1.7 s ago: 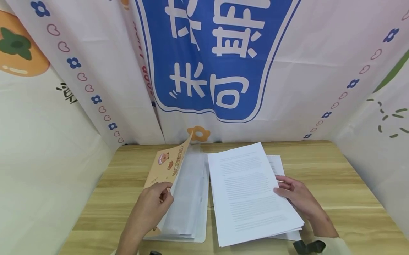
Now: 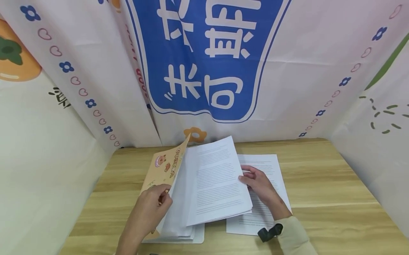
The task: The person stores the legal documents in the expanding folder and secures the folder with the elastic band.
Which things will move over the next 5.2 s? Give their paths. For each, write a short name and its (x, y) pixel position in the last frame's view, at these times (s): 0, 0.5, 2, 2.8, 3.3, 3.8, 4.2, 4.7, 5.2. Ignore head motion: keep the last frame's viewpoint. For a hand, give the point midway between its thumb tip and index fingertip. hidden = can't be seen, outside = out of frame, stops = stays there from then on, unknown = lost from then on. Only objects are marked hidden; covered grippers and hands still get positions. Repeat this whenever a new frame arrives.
stack of printed white papers: (213, 180) (207, 182) (193, 190) (188, 193) (185, 193) (183, 192) (182, 194) hidden hidden
left hand: (164, 194) (164, 194) (166, 192) (167, 193) (168, 193) (168, 193) (167, 193) (169, 197) (171, 199)
right hand: (233, 172) (226, 176) (208, 184) (197, 185) (193, 187) (190, 188) (191, 188) (214, 180) (262, 183)

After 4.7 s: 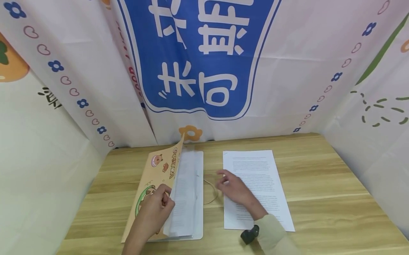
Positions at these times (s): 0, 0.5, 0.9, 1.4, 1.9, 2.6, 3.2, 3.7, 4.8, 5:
stack of printed white papers: (254, 188) (254, 188) (254, 188) (253, 189) (254, 189) (254, 190) (252, 189) (257, 189) (248, 184) (237, 187)
right hand: (211, 178) (258, 179) (264, 185) (264, 186) (265, 185) (265, 183) (273, 181) (278, 179) (264, 176) (255, 176)

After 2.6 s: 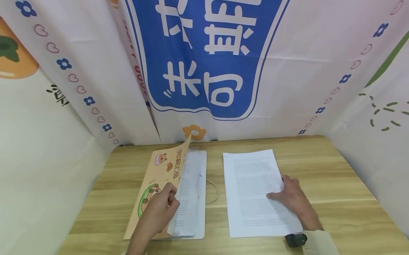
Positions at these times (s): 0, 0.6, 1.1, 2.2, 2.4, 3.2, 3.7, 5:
stack of printed white papers: (257, 192) (256, 190) (260, 191) (251, 185) (240, 189) (216, 182) (206, 183) (197, 189)
left hand: (171, 197) (172, 197) (173, 197) (175, 197) (175, 197) (179, 197) stops
right hand: (269, 185) (277, 184) (282, 181) (268, 178) (258, 177) (234, 170) (227, 175) (204, 180)

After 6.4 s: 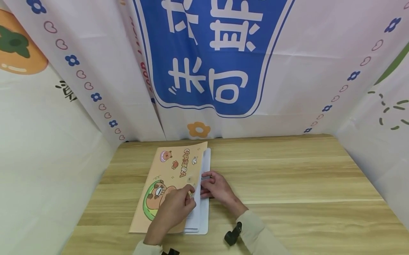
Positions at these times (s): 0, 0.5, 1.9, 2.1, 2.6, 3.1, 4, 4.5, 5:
thin tan elastic loop: hidden hidden (215, 188) (213, 189) (208, 192) (198, 187) (194, 186) (191, 185) (190, 183)
left hand: (188, 196) (192, 196) (180, 191) stops
right hand: (196, 179) (201, 180) (211, 181) (207, 184) (201, 188) (192, 186) (188, 185) (186, 182) (185, 182)

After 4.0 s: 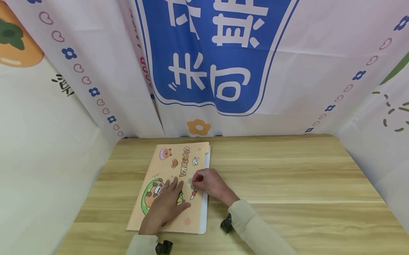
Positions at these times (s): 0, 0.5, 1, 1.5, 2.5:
thin tan elastic loop: (193, 185) (190, 184) (189, 181) (187, 180) (185, 178)

